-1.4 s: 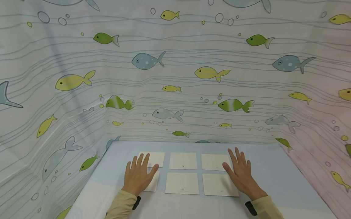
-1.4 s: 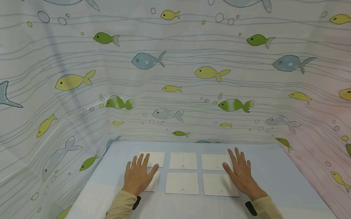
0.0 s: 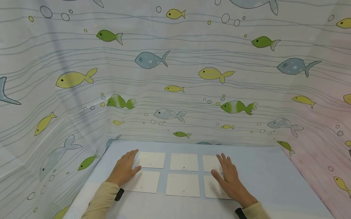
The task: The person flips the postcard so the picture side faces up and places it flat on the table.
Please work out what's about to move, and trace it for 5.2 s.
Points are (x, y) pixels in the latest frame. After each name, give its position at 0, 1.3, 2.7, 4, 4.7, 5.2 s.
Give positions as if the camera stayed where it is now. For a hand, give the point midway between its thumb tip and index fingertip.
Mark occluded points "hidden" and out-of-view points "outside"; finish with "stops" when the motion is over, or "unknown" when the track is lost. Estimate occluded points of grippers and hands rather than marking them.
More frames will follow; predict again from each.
left hand: (135, 159) (138, 159) (137, 157) (134, 150) (134, 151) (134, 158)
right hand: (212, 163) (170, 158) (159, 158) (157, 155) (157, 155) (156, 161)

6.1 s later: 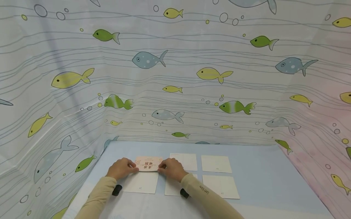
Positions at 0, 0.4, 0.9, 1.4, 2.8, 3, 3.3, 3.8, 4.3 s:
left hand: (132, 170) (133, 168) (133, 166) (134, 166) (133, 167) (131, 169) (128, 175) (127, 178) (127, 179)
right hand: (155, 171) (156, 169) (156, 167) (156, 168) (156, 170) (155, 171) (156, 172) (154, 177) (152, 180)

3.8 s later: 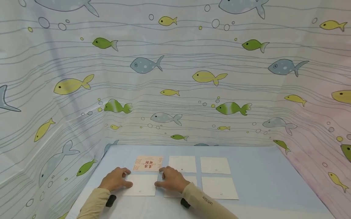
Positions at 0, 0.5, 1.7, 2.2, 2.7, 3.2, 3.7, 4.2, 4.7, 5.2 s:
left hand: (127, 180) (127, 181) (126, 179) (126, 178) (125, 177) (126, 175) (126, 174) (125, 175) (123, 182) (122, 190)
right hand: (154, 179) (151, 182) (152, 182) (152, 179) (151, 178) (151, 178) (151, 177) (149, 178) (147, 184) (147, 194)

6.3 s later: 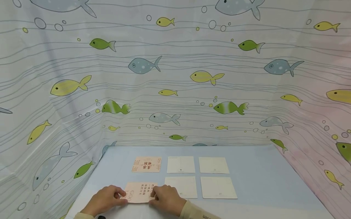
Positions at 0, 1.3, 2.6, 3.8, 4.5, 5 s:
left hand: (123, 201) (125, 195) (131, 184) (154, 169) (167, 164) (167, 163)
right hand: (147, 202) (148, 197) (156, 186) (183, 170) (190, 165) (189, 161)

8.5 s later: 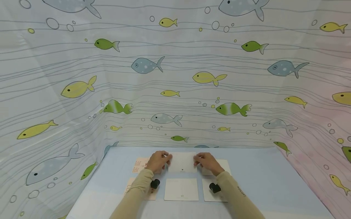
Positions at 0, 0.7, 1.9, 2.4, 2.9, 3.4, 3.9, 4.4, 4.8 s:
left hand: (167, 157) (168, 156) (169, 174) (169, 174) (169, 173) stops
right hand: (191, 159) (191, 158) (191, 174) (191, 174) (190, 174) stops

